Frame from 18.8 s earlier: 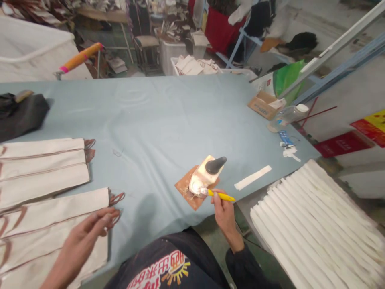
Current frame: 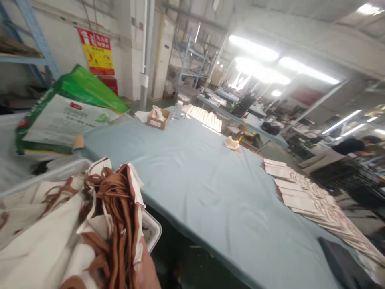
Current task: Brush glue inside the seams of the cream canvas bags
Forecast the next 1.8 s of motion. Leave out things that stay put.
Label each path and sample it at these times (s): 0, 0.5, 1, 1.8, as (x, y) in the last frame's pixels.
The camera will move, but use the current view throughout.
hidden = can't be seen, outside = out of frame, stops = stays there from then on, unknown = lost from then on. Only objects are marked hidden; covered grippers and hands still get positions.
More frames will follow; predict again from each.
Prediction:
large bundle of cream canvas bags with brown trim: (108, 229) (189, 208) (224, 199) (227, 179)

